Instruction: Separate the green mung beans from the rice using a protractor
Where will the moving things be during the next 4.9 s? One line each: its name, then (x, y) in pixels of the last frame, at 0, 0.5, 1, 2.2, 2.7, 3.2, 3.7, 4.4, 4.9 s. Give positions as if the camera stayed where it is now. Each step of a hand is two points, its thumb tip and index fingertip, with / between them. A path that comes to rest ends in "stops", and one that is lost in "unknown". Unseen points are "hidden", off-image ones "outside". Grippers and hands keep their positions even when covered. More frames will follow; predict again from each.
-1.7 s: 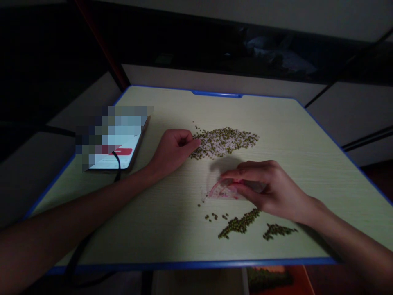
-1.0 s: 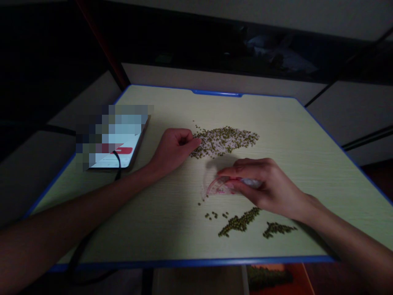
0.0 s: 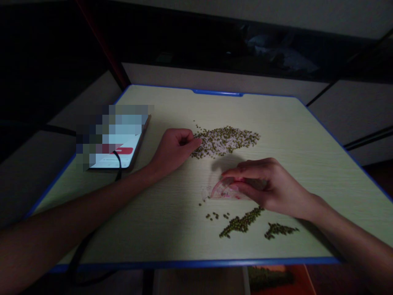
clear pink plastic protractor: (228, 189) (228, 192) (224, 191) (215, 221) (283, 206) (166, 294) (174, 261) (196, 239) (218, 230)
pile of green mung beans: (243, 222) (243, 222) (243, 222) (236, 226) (240, 222) (240, 222) (240, 222) (240, 222) (245, 221)
right hand: (234, 185)/(219, 186) (232, 187)/(217, 186) (229, 187)/(215, 187) (220, 220)/(206, 219) (317, 224)/(319, 181) outside outside/(157, 285) (201, 290)/(186, 255) (222, 272)/(208, 243)

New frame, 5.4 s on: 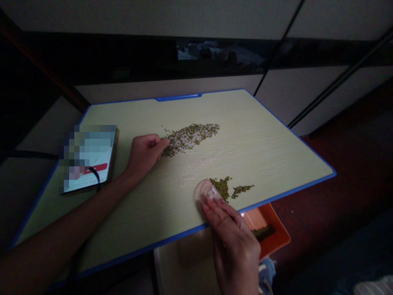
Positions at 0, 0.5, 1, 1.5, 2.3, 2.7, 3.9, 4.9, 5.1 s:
clear pink plastic protractor: (208, 196) (219, 189) (227, 185) (229, 189) (218, 154) (218, 168) (236, 187) (250, 164) (249, 169)
pile of green mung beans: (222, 188) (234, 186) (240, 184) (242, 182) (242, 182) (241, 182) (250, 188) stops
right hand: (219, 226)/(203, 205) (230, 215)/(214, 197) (236, 212)/(222, 193) (247, 219)/(235, 201) (221, 150)/(214, 146) (220, 162)/(211, 158) (236, 179)/(224, 177) (256, 165)/(252, 161) (255, 170)/(251, 165)

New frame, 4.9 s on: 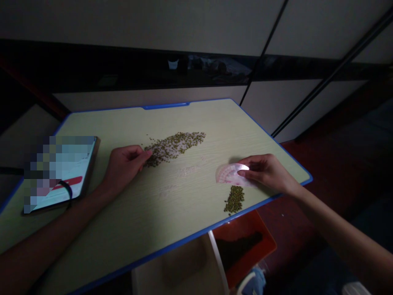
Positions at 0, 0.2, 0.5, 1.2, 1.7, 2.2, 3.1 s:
clear pink plastic protractor: (234, 174) (233, 179) (234, 182) (220, 194) (232, 190) (234, 169) (233, 194)
pile of green mung beans: (234, 200) (234, 201) (235, 203) (226, 204) (236, 200) (238, 199) (241, 205)
right hand: (239, 174)/(236, 170) (238, 179)/(235, 174) (240, 182)/(236, 178) (227, 198)/(227, 193) (240, 194)/(242, 189) (243, 167)/(237, 160) (237, 186)/(227, 180)

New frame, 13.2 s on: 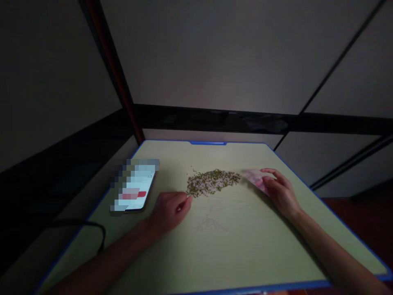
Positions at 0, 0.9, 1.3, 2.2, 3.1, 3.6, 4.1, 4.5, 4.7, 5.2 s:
clear pink plastic protractor: (256, 178) (250, 180) (245, 180) (249, 179) (247, 183) (246, 188) (245, 190) (249, 186) (248, 183) (244, 179)
left hand: (188, 196)/(178, 211) (193, 203)/(178, 211) stops
right hand: (262, 178)/(262, 172) (253, 180)/(257, 176) (246, 183)/(248, 177) (251, 180)/(254, 175) (250, 185)/(250, 179) (251, 191)/(250, 183) (249, 194)/(250, 187) (254, 186)/(257, 180) (251, 184)/(254, 178) (247, 181)/(250, 176)

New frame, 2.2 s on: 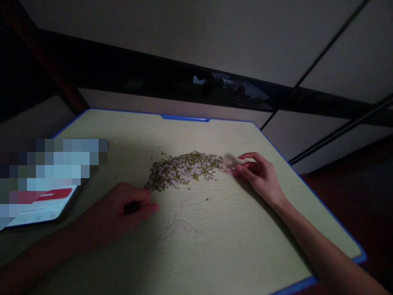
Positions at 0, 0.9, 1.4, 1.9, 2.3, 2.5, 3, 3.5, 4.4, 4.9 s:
clear pink plastic protractor: (233, 166) (230, 171) (229, 177) (228, 180) (233, 174) (232, 170) (227, 166) (226, 169) (229, 173) (229, 178)
right hand: (235, 167)/(239, 160) (234, 173)/(235, 165) (234, 180)/(235, 171) (233, 185)/(234, 176) (239, 175)/(243, 167) (236, 172)/(240, 165) (231, 168)/(234, 161) (230, 170)/(234, 164) (233, 174)/(235, 167) (232, 179)/(234, 172)

